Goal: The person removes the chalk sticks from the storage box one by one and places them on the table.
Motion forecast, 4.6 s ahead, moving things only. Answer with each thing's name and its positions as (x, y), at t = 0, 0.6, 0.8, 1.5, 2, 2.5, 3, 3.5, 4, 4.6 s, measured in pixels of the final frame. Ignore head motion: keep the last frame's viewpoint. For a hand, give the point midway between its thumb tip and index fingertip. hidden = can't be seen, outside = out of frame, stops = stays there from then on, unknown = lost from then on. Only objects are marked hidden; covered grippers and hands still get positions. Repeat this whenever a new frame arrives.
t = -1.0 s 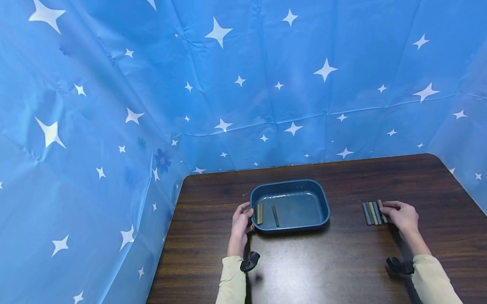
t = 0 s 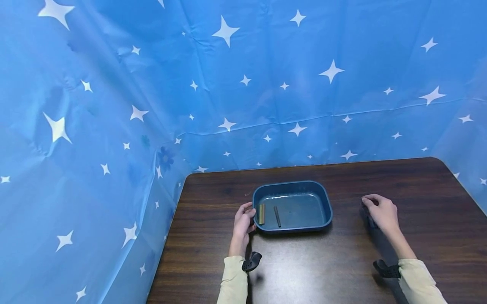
dark gray chalk stick: (278, 217) (278, 217) (278, 217) (278, 217) (278, 217) (274, 210) (268, 211) (276, 197) (301, 192) (334, 192)
right hand: (349, 195) (314, 193) (306, 195) (278, 206) (267, 209) (265, 207) (262, 203) (267, 191) (291, 184) (323, 184)

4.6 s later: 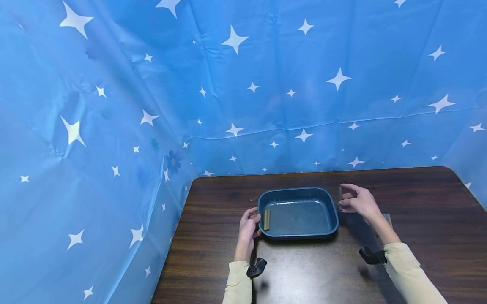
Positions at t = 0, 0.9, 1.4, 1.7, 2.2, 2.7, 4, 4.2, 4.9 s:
dark gray chalk stick: (340, 198) (381, 211) (396, 219) (395, 223) stops
right hand: (329, 190) (368, 203) (382, 210) (383, 213) (380, 213) (382, 206) (324, 199) (313, 204) (291, 208)

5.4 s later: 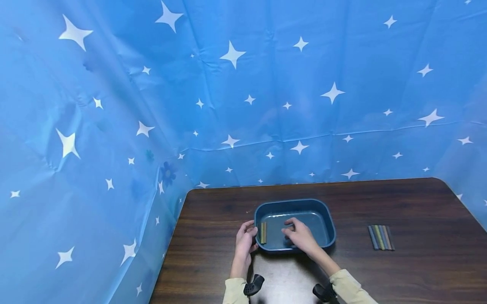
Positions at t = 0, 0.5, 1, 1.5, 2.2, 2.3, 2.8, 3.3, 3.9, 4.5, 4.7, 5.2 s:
tan chalk stick: (265, 232) (265, 232) (265, 232) (263, 232) (264, 230) (264, 230) (269, 227) (276, 219) (301, 211) (325, 206) (335, 208) (359, 214)
right hand: (275, 221) (265, 224) (258, 222) (257, 222) (257, 220) (257, 220) (260, 218) (268, 210) (290, 201) (313, 197) (322, 198) (345, 204)

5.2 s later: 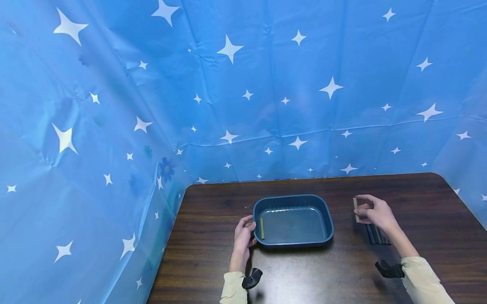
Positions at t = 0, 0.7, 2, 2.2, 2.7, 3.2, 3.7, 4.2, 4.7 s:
tan chalk stick: (356, 209) (388, 225) (390, 232) stops
right hand: (343, 200) (374, 212) (379, 218) (378, 214) (358, 202) (334, 200) (311, 198) (290, 202) (271, 214)

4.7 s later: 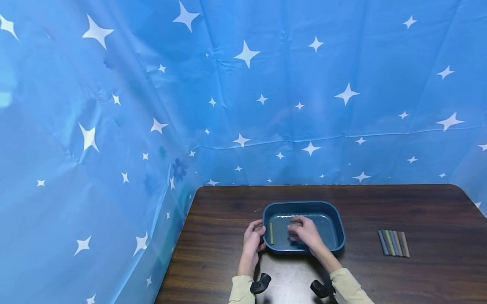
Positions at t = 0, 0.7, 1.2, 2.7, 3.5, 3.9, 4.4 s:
yellow chalk stick: (272, 233) (272, 233) (270, 233) (287, 227) (314, 218) (332, 216) (350, 222)
right hand: (281, 218) (267, 222) (262, 224) (277, 217) (303, 209) (320, 207) (337, 212)

